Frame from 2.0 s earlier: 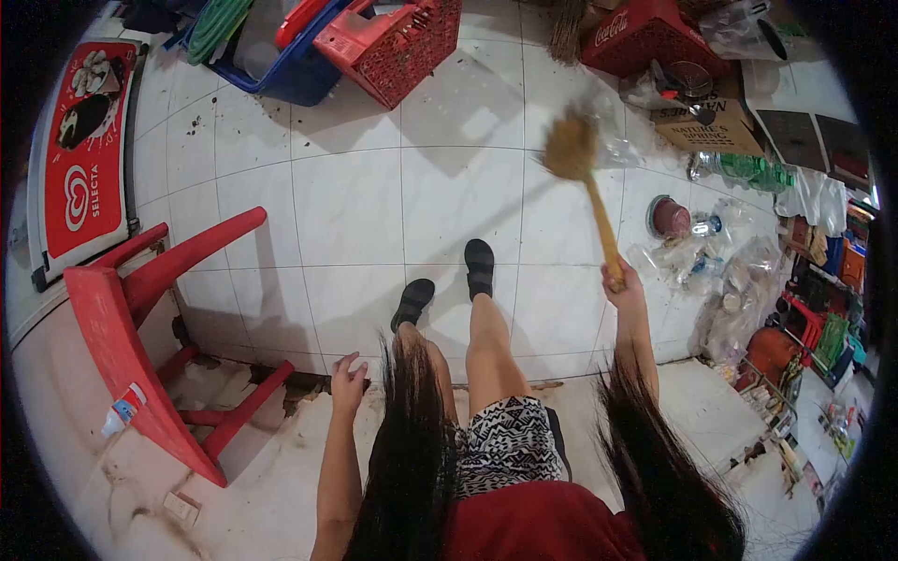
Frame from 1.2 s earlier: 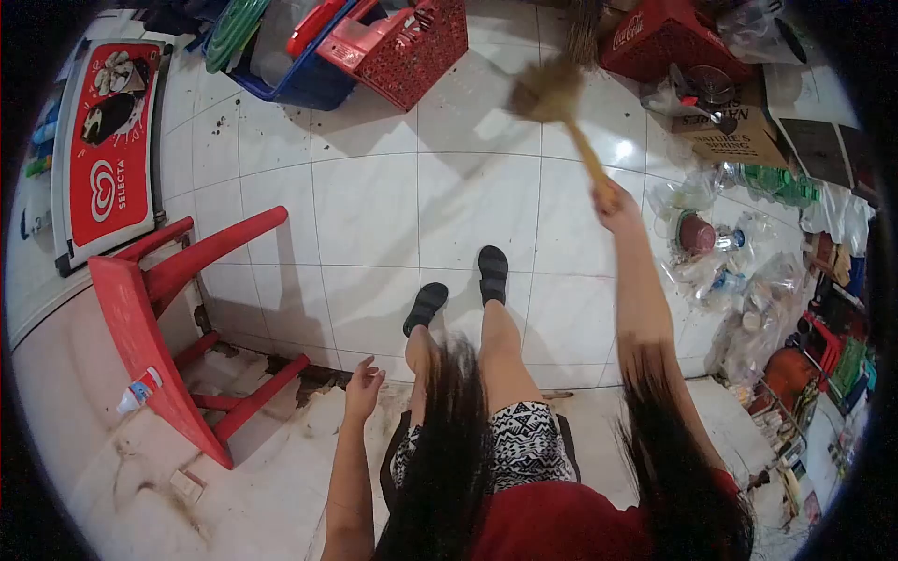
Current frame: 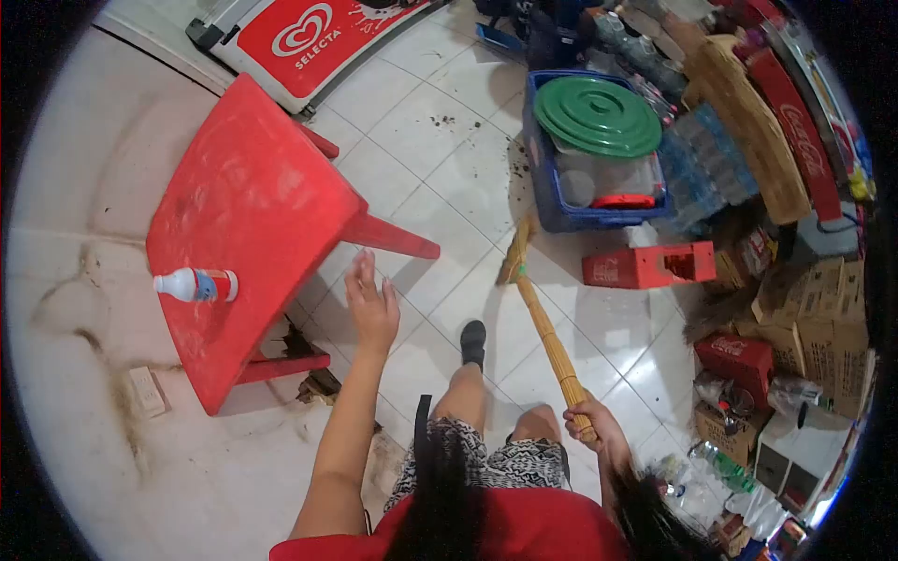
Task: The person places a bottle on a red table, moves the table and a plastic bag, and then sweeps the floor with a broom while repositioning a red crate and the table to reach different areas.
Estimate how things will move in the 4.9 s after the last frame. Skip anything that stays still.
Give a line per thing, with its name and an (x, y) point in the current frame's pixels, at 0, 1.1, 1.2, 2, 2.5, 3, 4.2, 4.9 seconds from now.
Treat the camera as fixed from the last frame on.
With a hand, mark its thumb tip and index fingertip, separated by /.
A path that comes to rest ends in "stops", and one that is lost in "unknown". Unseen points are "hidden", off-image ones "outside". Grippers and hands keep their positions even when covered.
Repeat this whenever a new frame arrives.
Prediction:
straw broom with yellow handle: (543, 323) (433, 114) (455, 128) (457, 121) (469, 289) (442, 251) (527, 369) (441, 234)
left hand: (390, 282)/(369, 254) (355, 211)/(322, 185) (355, 218)/(319, 193) (362, 193)/(329, 161) (367, 193)/(330, 161) (366, 197)/(338, 168) (355, 195)/(332, 173) (358, 193)/(334, 173)
right hand: (575, 407)/(570, 390) (451, 141)/(449, 143) (476, 167)/(472, 173) (466, 139)/(462, 144) (464, 334)/(464, 331) (460, 288)/(458, 291) (534, 431)/(529, 434) (450, 270)/(451, 267)

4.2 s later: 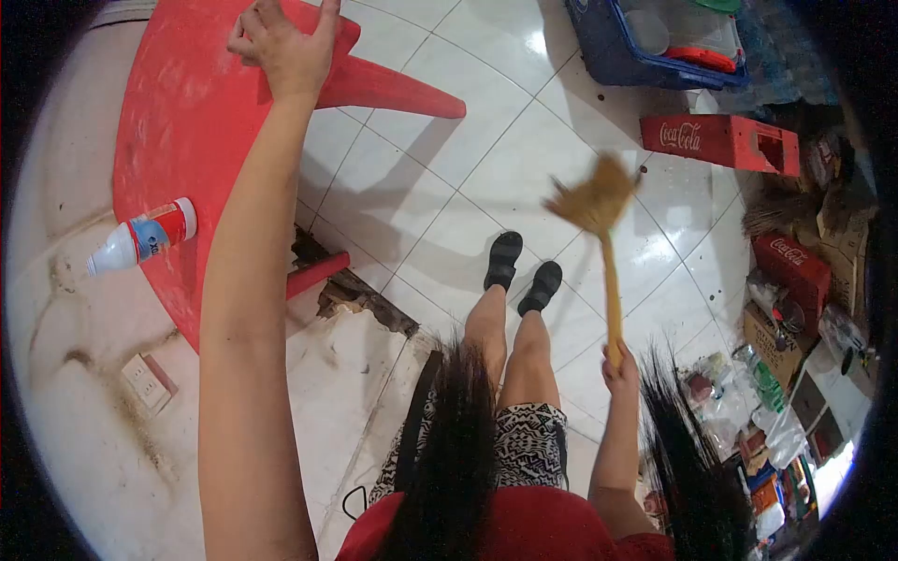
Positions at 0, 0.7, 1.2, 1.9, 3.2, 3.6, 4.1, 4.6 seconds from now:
straw broom with yellow handle: (608, 257) (492, 67) (663, 283) (589, 242) (752, 313) (747, 297) (757, 291) (776, 278)
red Coca-Cola crate: (720, 143) (720, 143) (720, 143) (720, 143) (731, 139) (735, 137) (783, 169) (788, 182)
left hand: outside (346, 0)/outside (380, 0)/outside (586, 279)/(607, 250) (771, 187)/(792, 148) (782, 183)/(801, 147) (822, 185)/(840, 181) (822, 183)/(842, 181)
right hand: (620, 339)/(613, 342) (514, 117)/(511, 115) (653, 353)/(644, 356) (587, 314)/(588, 302) (743, 362)/(734, 357) (742, 348)/(732, 346) (760, 341)/(749, 339) (789, 354)/(777, 351)

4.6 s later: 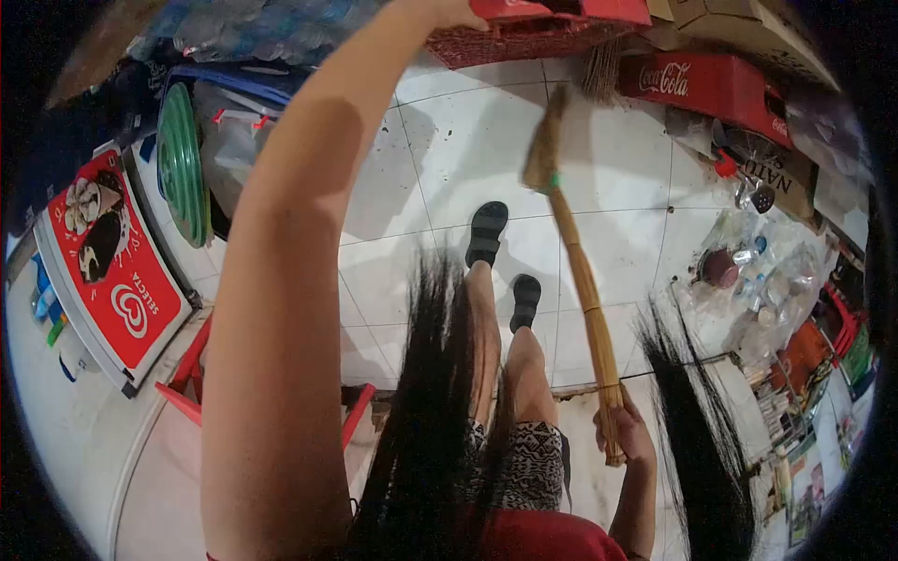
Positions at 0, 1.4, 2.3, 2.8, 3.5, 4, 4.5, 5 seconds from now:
straw broom with yellow handle: (577, 259) (494, 268) (618, 373) (624, 389) (606, 452) (761, 367) stops
red Coca-Cola crate: (533, 25) (497, 1) (497, 1) (497, 1) (497, 1) (497, 1) (497, 1) hidden
left hand: (484, 20)/outside (440, 375)/(427, 355) (457, 394)/(449, 391) (502, 366)/(502, 345) (626, 318)/(626, 303) (724, 317)/(723, 302) (752, 280)/(741, 273) (750, 309)/(747, 295)
right hand: (615, 402)/(611, 385) (521, 298)/(516, 300) (606, 434)/(610, 408) (599, 454)/(606, 429) (610, 448)/(608, 456) (766, 352)/(764, 354) (743, 386)/(737, 376) (756, 366)/(755, 366)

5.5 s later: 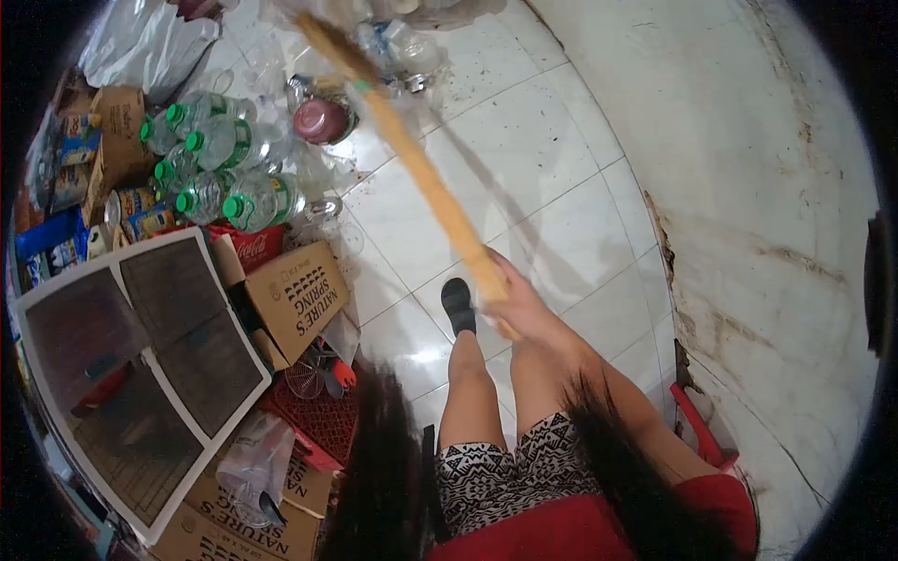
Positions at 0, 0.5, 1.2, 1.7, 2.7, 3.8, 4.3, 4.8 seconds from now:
straw broom with yellow handle: (415, 161) (651, 237) (666, 193) (658, 166) (636, 95) (588, 11) (585, 11) outside
left hand: (403, 377)/(397, 367) (445, 317)/(433, 307) (480, 254)/(467, 247) (485, 256)/(472, 247) (455, 264)/(446, 278) (378, 143)/(368, 150) (375, 55)/(359, 64) (254, 166)/(254, 173)
right hand: (486, 308)/(484, 254) (634, 244)/(635, 250) (690, 302)/(684, 295) (616, 193)/(620, 194) (604, 128)/(615, 137) (672, 1)/outside (658, 4)/outside outside

